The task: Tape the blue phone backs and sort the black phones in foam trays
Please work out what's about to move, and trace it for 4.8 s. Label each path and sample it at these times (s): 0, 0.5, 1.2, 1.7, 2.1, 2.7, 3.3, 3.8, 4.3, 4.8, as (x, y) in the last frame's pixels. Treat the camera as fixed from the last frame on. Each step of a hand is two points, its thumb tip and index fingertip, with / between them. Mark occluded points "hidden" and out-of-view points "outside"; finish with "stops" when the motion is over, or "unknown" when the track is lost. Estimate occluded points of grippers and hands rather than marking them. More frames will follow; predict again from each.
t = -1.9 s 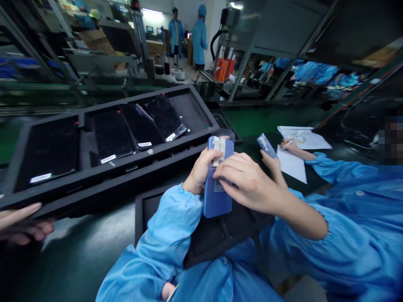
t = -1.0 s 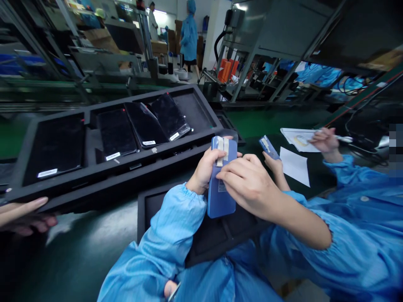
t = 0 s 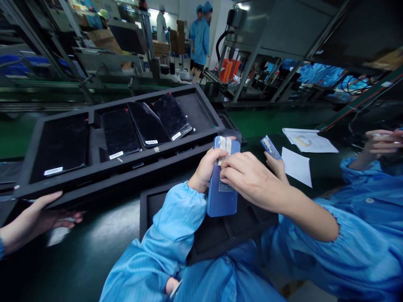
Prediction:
blue phone with taped back: (224, 180) (227, 186) (221, 204) (203, 214) (203, 213) (201, 214) (197, 212) stops
small printed label sticker: (225, 185) (230, 191) (225, 210) (219, 207) (223, 211) (214, 213) (203, 215) (199, 216) stops
left hand: (227, 151)/(224, 157) (228, 155)/(229, 159) (218, 171)/(221, 173) (200, 193)/(200, 189) (202, 193)/(194, 184) (197, 199)/(192, 188) (189, 194)/(186, 193) (187, 190)/(185, 191) stops
right hand: (225, 177)/(228, 179) (233, 180)/(224, 177) (225, 199)/(222, 201) (226, 207)/(222, 201) (224, 206)/(221, 206) unknown

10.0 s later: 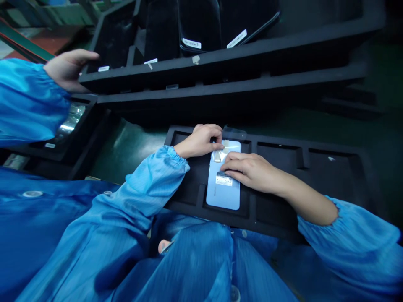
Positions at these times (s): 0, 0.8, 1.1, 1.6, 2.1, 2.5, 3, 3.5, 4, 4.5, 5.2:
right hand: (226, 172)/(220, 172) (237, 159)/(228, 160) (248, 159)/(241, 156) (228, 178)/(232, 145) (257, 157)/(253, 150) (245, 160)/(251, 147) (238, 171)/(247, 147) (244, 165)/(240, 161) (221, 179)/(230, 141) (217, 166)/(227, 135) (229, 186)/(225, 141)

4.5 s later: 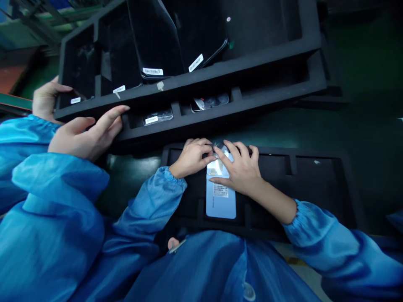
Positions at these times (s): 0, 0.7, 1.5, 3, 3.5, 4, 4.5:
right hand: (212, 179)/(215, 149) (226, 196)/(214, 158) (215, 194)/(214, 152) (222, 183)/(218, 152) (219, 185)/(218, 150) (211, 185)/(213, 153) (215, 194)/(219, 156)

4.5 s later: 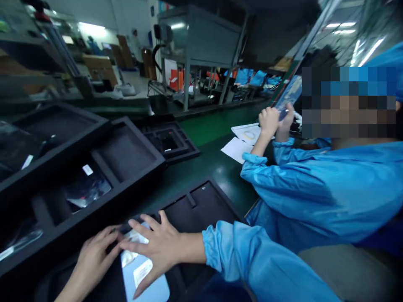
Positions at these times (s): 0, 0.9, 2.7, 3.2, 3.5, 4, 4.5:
left hand: (124, 243)/(122, 241) (120, 258)/(129, 253) outside/(152, 280) outside (106, 298)/(129, 263) (105, 293)/(131, 265) (104, 288)/(131, 266)
right hand: (130, 284)/(120, 233) (166, 191)/(164, 184) (171, 287)/(170, 296) (159, 284)/(143, 289) (158, 300)/(147, 299) outside outside

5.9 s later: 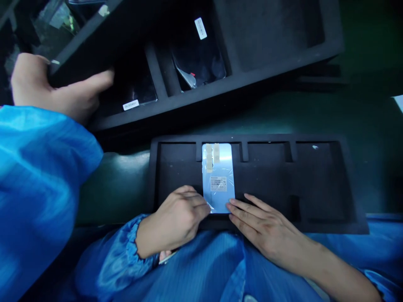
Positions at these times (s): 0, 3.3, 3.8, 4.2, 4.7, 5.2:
blue phone with taped back: (219, 178) (305, 182) (311, 182) (344, 182) outside outside
small printed label sticker: (219, 185) (309, 186) (316, 186) (348, 187) outside hidden
black foam tray: (253, 184) (291, 189) (303, 187) (334, 190) outside outside
right hand: (245, 228)/(229, 220) outside (384, 186)/(363, 196) (397, 175)/(373, 181) (364, 172)/(317, 181) (361, 195)/(331, 194)

